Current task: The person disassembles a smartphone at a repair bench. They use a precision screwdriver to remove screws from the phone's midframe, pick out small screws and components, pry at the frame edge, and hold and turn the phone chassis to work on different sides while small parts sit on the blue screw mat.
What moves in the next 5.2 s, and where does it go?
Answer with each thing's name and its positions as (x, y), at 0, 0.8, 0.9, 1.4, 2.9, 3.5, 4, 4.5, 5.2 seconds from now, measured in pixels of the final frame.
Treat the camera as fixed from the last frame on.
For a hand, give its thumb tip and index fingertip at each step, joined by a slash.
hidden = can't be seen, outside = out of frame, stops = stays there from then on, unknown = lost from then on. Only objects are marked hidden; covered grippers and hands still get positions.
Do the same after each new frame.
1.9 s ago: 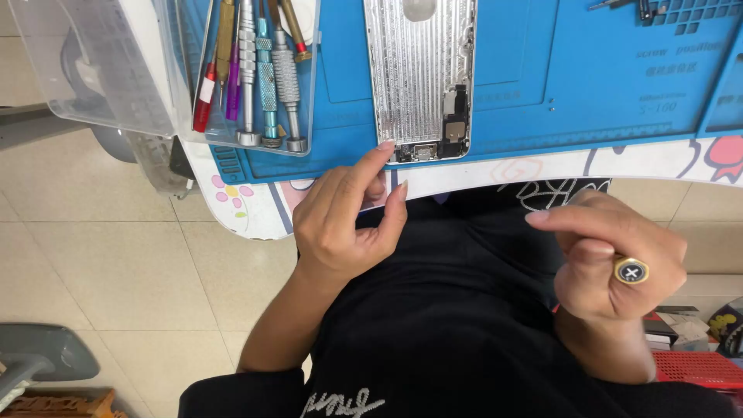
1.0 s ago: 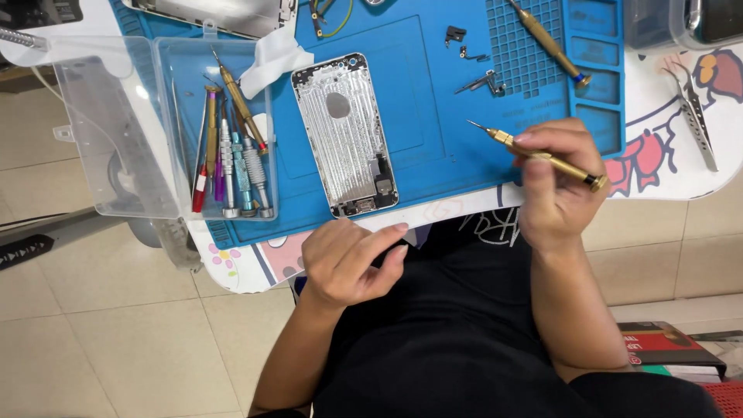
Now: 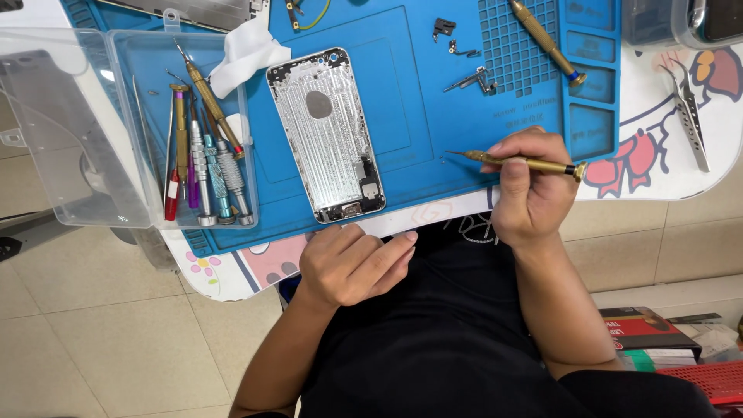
gold precision screwdriver with black band: (520, 163) (515, 165) (516, 165) (518, 170) (522, 173) (498, 211) (483, 209) stops
left hand: (407, 243)/(409, 231) (407, 245)/(409, 235) (408, 247)/(408, 237) (410, 255)/(409, 245) (409, 235)/(403, 225) (414, 237)/(390, 216) (411, 227)/(399, 214) (409, 224)/(399, 222) (411, 228)/(395, 220)
right hand: (511, 157)/(503, 146) (508, 154)/(500, 148) (506, 156)/(498, 149) (509, 161)/(500, 155) (518, 164)/(510, 160) (506, 207)/(488, 202) (479, 203)/(469, 201) stops

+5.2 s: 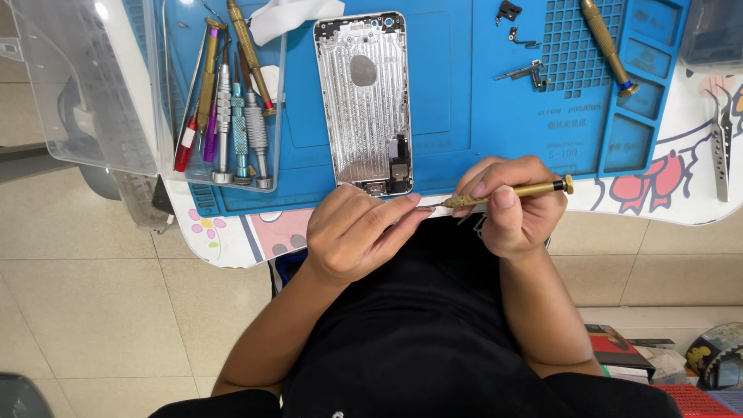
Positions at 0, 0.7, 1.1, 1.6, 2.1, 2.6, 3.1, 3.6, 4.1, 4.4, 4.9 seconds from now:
gold precision screwdriver with black band: (502, 195) (492, 187) (423, 190) (410, 189) (409, 191) (410, 193) (408, 196) (391, 205) (376, 223) (370, 233) (355, 225)
left hand: (425, 209)/(413, 198) (372, 227)/(365, 218) (367, 219)/(357, 198) (370, 215)/(358, 192) (369, 214)/(357, 191) (368, 214)/(358, 192) (367, 215)/(357, 194) (367, 220)/(353, 198) (367, 226)/(353, 206) stops
right hand: (504, 189)/(488, 185) (469, 179)/(476, 168) (399, 187)/(399, 183) (388, 190)/(395, 178) (384, 192)/(393, 179) (385, 195)/(394, 180) (383, 195)/(390, 183) (363, 203)/(359, 197) (363, 231)/(339, 223) (368, 227)/(349, 218) (353, 232)/(363, 217)

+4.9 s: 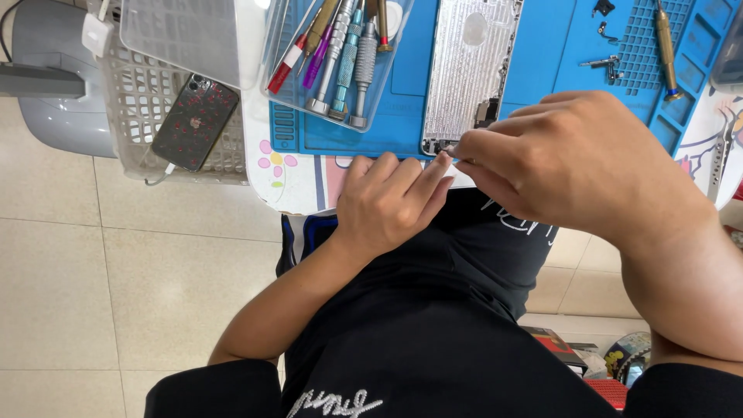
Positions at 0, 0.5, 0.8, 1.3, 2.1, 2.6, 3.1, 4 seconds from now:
gold precision screwdriver with black band: (467, 160) (469, 156) (467, 157) (469, 160) (575, 153) (642, 149) (664, 151) (592, 140)
left hand: (448, 174)/(442, 152) (447, 173)/(439, 159) (449, 177)/(445, 151) (442, 176)/(439, 164) (439, 178)/(432, 172) (445, 178)/(452, 155) (449, 167)/(453, 145) (453, 162)/(468, 144)
right hand: (465, 167)/(477, 153) (463, 169)/(506, 158) (462, 165)/(487, 157) (449, 164)/(487, 164) (452, 154)/(480, 158) (628, 137)/(648, 132) (681, 150)/(656, 137) (573, 135)/(569, 129)

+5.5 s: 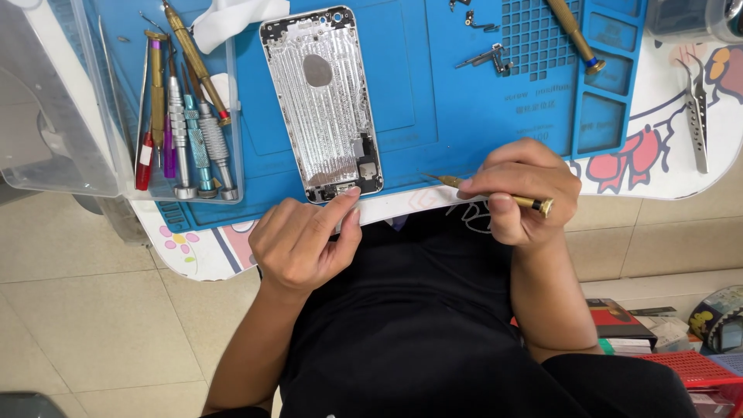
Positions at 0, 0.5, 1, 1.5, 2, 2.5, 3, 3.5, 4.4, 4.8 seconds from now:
gold precision screwdriver with black band: (493, 193) (486, 192) (497, 189) (449, 217) (439, 218) (442, 217) (446, 215) (443, 214) stops
left hand: (349, 202)/(350, 190) (350, 203)/(352, 189) (355, 203)/(352, 192) (376, 217)/(353, 198) (370, 215)/(352, 201) (374, 218)/(358, 211) (375, 219)/(357, 210) (371, 215)/(357, 210) stops
right hand: (488, 189)/(470, 178) (478, 181)/(464, 178) (493, 186)/(476, 171) (456, 215)/(433, 201) (445, 214)/(424, 204) (446, 212)/(427, 204) (450, 210)/(431, 203) (446, 208)/(427, 202) stops

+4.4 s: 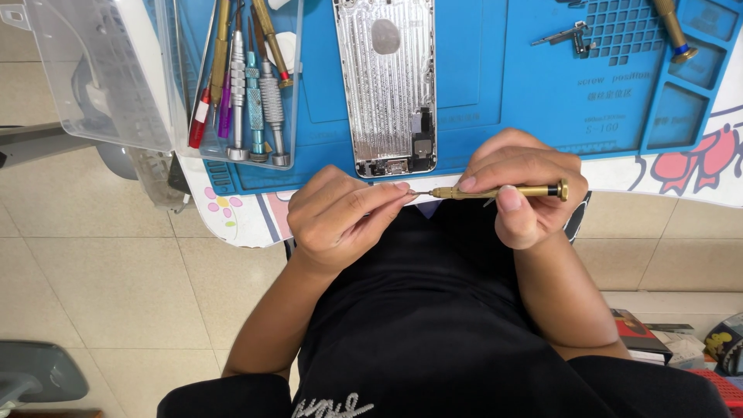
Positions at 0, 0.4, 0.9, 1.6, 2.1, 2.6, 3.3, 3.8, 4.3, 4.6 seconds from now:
gold precision screwdriver with black band: (492, 192) (490, 193) (489, 193) (502, 173) (452, 174) (442, 179) (442, 180) (431, 196) (403, 207) (395, 195)
left hand: (412, 193)/(400, 188) (410, 193)/(400, 188) (412, 196)/(399, 184) (381, 197)/(361, 185) (376, 191)/(363, 168) (378, 189)/(366, 168) (378, 188)/(364, 166) (376, 190)/(364, 169) stops
right hand: (499, 185)/(473, 181) (498, 185)/(472, 181) (496, 185)/(471, 182) (476, 169)/(481, 156) (436, 181)/(439, 160) (421, 189)/(429, 165) (417, 188)/(426, 164) (404, 184)/(398, 186) (399, 210)/(406, 210) (401, 216)/(428, 209)

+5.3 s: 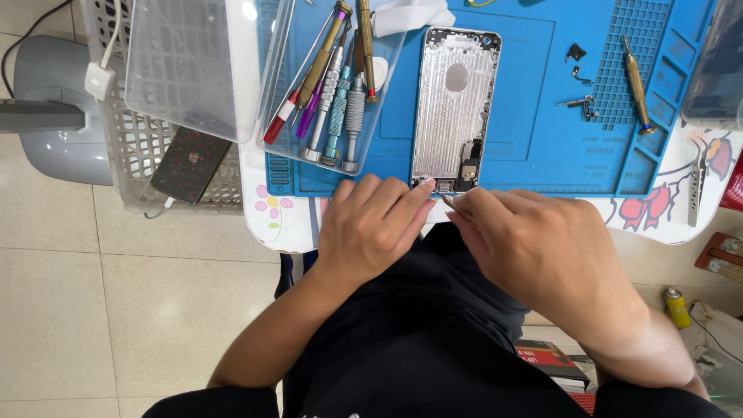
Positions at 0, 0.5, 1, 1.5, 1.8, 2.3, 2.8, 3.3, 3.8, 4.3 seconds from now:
gold precision screwdriver with black band: (453, 204) (478, 212) (634, 193) (604, 197) (581, 192) (577, 190) (574, 189) (595, 192) (556, 195) (536, 198)
left hand: (430, 202)/(428, 178) (433, 202)/(433, 179) (434, 197)/(436, 179) (431, 192)/(437, 176) (452, 181)/(465, 166) (458, 185)/(473, 166) (457, 195)/(469, 173) (458, 204)/(453, 200) (473, 205)/(471, 186) (473, 204)/(473, 191)
right hand: (457, 220)/(477, 216) (461, 211)/(477, 208) (627, 185)/(642, 178) (598, 189)/(602, 182) (577, 185)/(575, 180) (578, 182)/(565, 175) (575, 179)/(559, 174) (584, 189)/(581, 183) (552, 191)/(544, 186) (521, 193)/(515, 191)

